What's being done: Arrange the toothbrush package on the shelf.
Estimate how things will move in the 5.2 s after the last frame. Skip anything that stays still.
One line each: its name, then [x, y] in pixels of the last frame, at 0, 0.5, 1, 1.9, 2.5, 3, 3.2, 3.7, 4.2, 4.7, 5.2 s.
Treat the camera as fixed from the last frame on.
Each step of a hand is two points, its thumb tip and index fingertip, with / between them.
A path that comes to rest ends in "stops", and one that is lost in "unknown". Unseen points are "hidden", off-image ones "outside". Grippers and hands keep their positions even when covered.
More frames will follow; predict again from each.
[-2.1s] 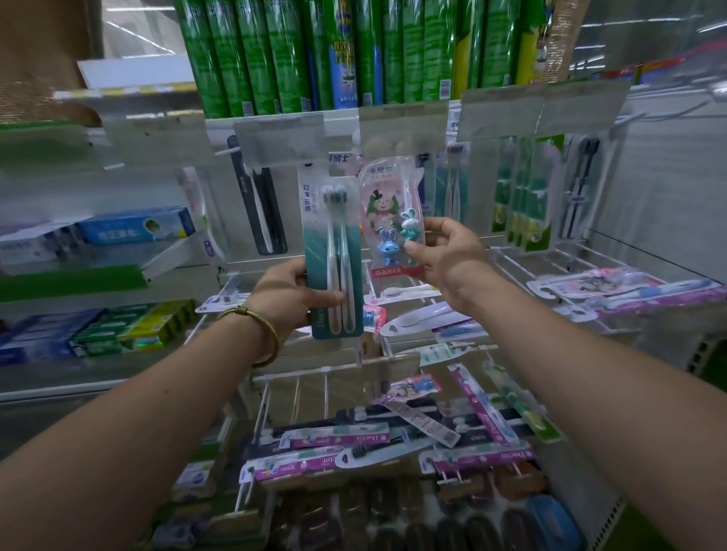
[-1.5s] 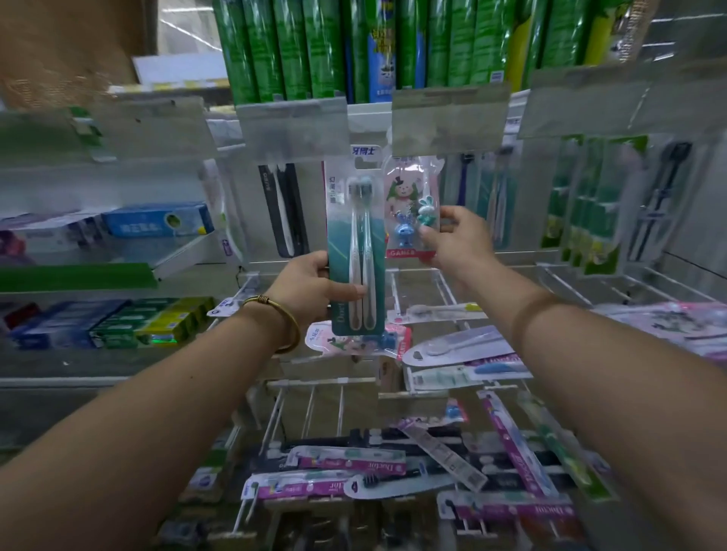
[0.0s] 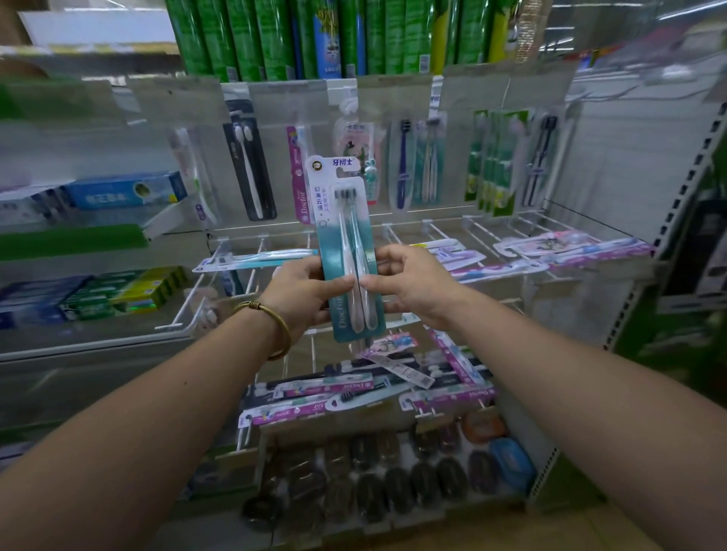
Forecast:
teal twin toothbrush pack: [346, 248] [386, 242] [474, 207] [517, 191] [515, 174] [486, 169] [477, 166] [455, 157] stops
left hand: [353, 281]/[357, 267] [375, 275]/[381, 262] [446, 248]/[456, 233] [484, 233]/[490, 220] [484, 211]/[498, 198] [470, 204]/[470, 187] [463, 198]/[460, 175] [454, 191]/[453, 168] [454, 194]/[450, 177] [453, 197]/[441, 189] [445, 222]/[436, 217]
right hand: [358, 282]/[358, 264] [397, 276]/[399, 255] [473, 243]/[475, 228] [513, 227]/[515, 212] [510, 206]/[511, 191] [482, 196]/[485, 182] [470, 189]/[476, 176] [453, 179]/[451, 170] [450, 174]/[448, 173] [454, 185]/[457, 194] [452, 245]/[446, 236]

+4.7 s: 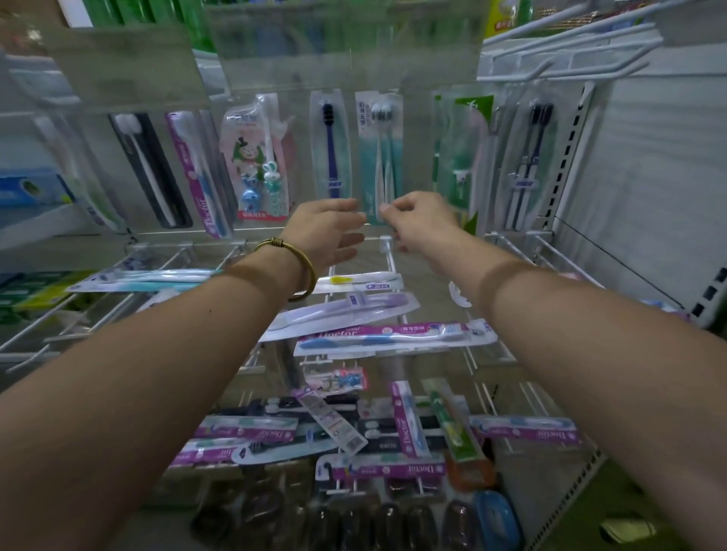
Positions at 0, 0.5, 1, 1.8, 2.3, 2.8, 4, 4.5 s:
lilac oval toothbrush pack: [341, 314] [341, 314] [327, 312] [311, 221] [277, 255] [241, 255] [244, 253] [214, 259]
white and yellow toothbrush pack: [352, 282] [352, 282] [352, 282] [352, 282] [352, 282] [352, 282] [335, 231] [294, 243]
left hand: [365, 222]/[359, 207] [336, 260]/[335, 250] [304, 276]/[306, 266] [334, 240]/[337, 254] [292, 263]/[278, 254] [253, 272]/[243, 255] [261, 270]/[243, 253] [224, 288]/[214, 265]
right hand: [378, 202]/[383, 216] [349, 293]/[356, 274] [355, 314]/[354, 279] [325, 260]/[348, 230] [347, 251]/[351, 245] [347, 272]/[360, 260] [378, 272]/[381, 252] [306, 263]/[329, 253]

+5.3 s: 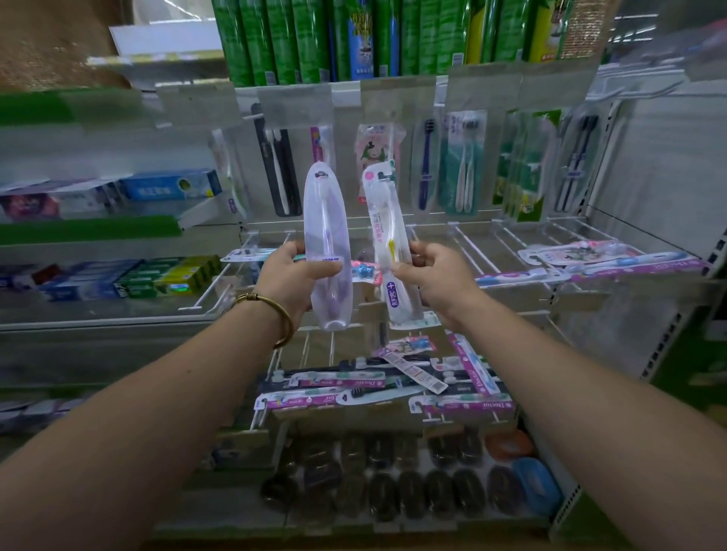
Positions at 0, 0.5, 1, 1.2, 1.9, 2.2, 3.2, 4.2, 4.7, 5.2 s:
lilac oval toothbrush pack: [327, 247] [306, 268] [253, 264] [237, 264] [185, 255] [153, 242] [109, 222] [154, 202] [166, 195] [159, 202]
white and yellow toothbrush pack: [392, 244] [345, 264] [281, 259] [262, 258] [219, 245] [186, 233] [129, 204] [195, 187] [215, 177] [221, 178]
left hand: [339, 268]/[327, 252] [318, 292]/[310, 274] [262, 297]/[258, 276] [247, 297]/[240, 277] [199, 289]/[194, 269] [164, 281]/[166, 261] [122, 257]/[124, 239] [160, 231]/[162, 218] [171, 222]/[173, 209] [164, 231]/[167, 217]
right hand: [391, 269]/[394, 251] [352, 294]/[360, 278] [299, 295]/[305, 276] [283, 297]/[288, 279] [236, 284]/[244, 265] [206, 274]/[214, 256] [152, 241]/[154, 223] [198, 209]/[203, 198] [214, 197]/[220, 190] [216, 194]/[236, 193]

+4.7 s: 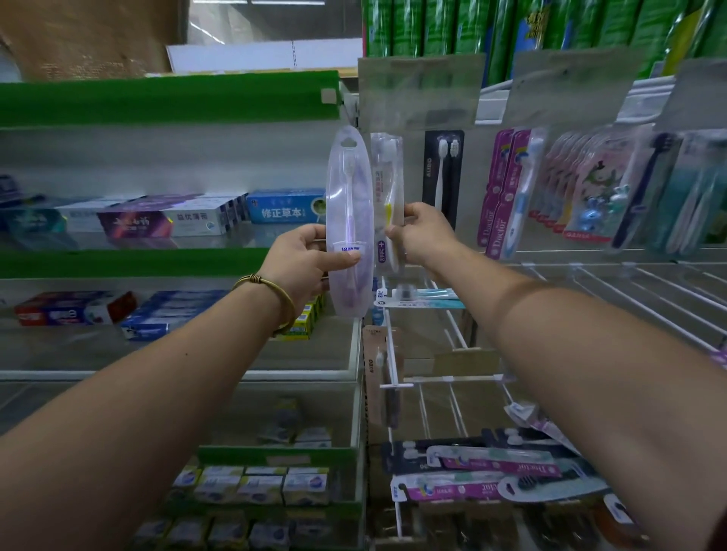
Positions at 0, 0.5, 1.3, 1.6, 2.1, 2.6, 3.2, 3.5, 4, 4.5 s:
lilac oval toothbrush pack: [350, 222] [354, 232] [454, 272] [498, 279] [678, 348] outside outside outside outside outside
left hand: [358, 260]/[348, 240] [366, 274]/[351, 251] [467, 325]/[434, 286] [494, 341]/[475, 298] [655, 430]/[619, 364] outside outside outside outside outside/[722, 226]
right hand: [385, 224]/[387, 216] [401, 222]/[413, 221] [456, 343]/[459, 301] [495, 348]/[492, 308] [657, 421]/[637, 377] outside outside outside outside outside

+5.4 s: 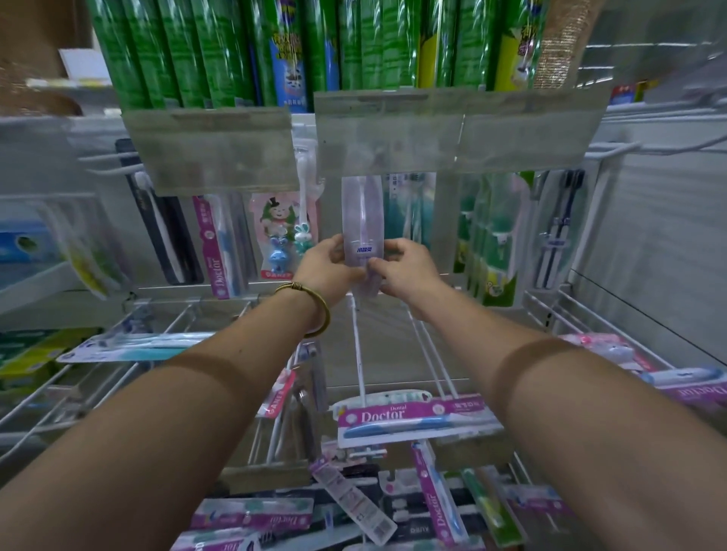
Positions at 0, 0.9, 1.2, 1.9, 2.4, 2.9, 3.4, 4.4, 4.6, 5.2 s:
magenta Doctor toothbrush pack: [420, 418] [420, 418] [420, 418] [420, 418] [460, 378] [459, 322] [483, 358] [494, 365] [482, 349] [468, 330]
magenta Doctor toothbrush pack: [687, 383] [687, 383] [687, 383] [687, 383] [687, 383] [687, 383] [687, 383] [572, 388] [570, 331] [577, 318]
left hand: [369, 274]/[357, 237] [377, 296]/[388, 314] [372, 308]/[397, 338] [413, 368]/[413, 364] [446, 413]/[433, 368] [459, 343]/[444, 332] [482, 372]/[486, 360] [516, 405]/[495, 352] [506, 389]/[476, 335] [486, 384]/[465, 338]
right hand: [366, 261]/[371, 248] [472, 276]/[440, 325] [494, 294]/[458, 347] [481, 415]/[482, 415] [483, 380]/[489, 382] [557, 330]/[547, 326] [620, 388]/[608, 378] [675, 386]/[642, 373] [658, 344]/[654, 343] [617, 358]/[610, 344]

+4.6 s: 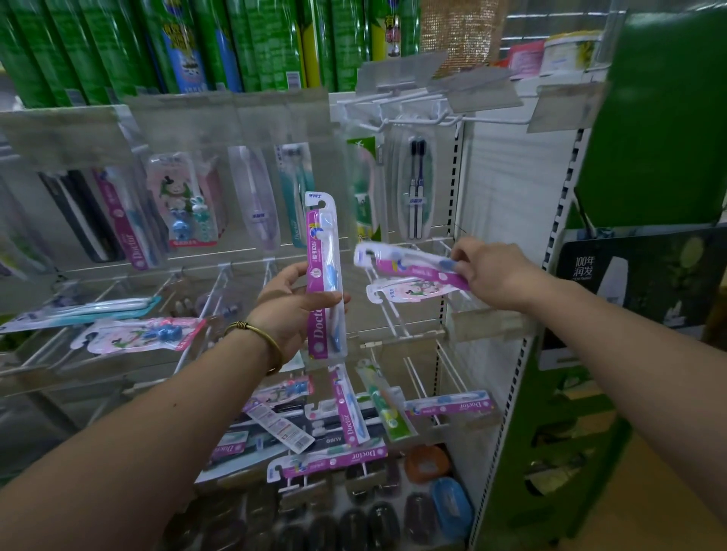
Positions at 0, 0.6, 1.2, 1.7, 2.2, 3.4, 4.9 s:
magenta Doctor toothbrush pack: [325, 276] [304, 261] [216, 275] [70, 290] outside outside outside
magenta Doctor toothbrush pack: [418, 266] [404, 258] [243, 273] outside outside outside outside
left hand: [340, 302]/[327, 269] [318, 296]/[309, 268] [242, 309]/[229, 273] [129, 321]/[114, 284] [42, 336]/[29, 299] outside [17, 297]/[8, 269]
right hand: [455, 263]/[453, 263] [406, 270]/[403, 262] [327, 290]/[332, 265] [217, 305]/[223, 279] [140, 308]/[153, 283] [3, 311]/[8, 281] [107, 239]/[108, 221]

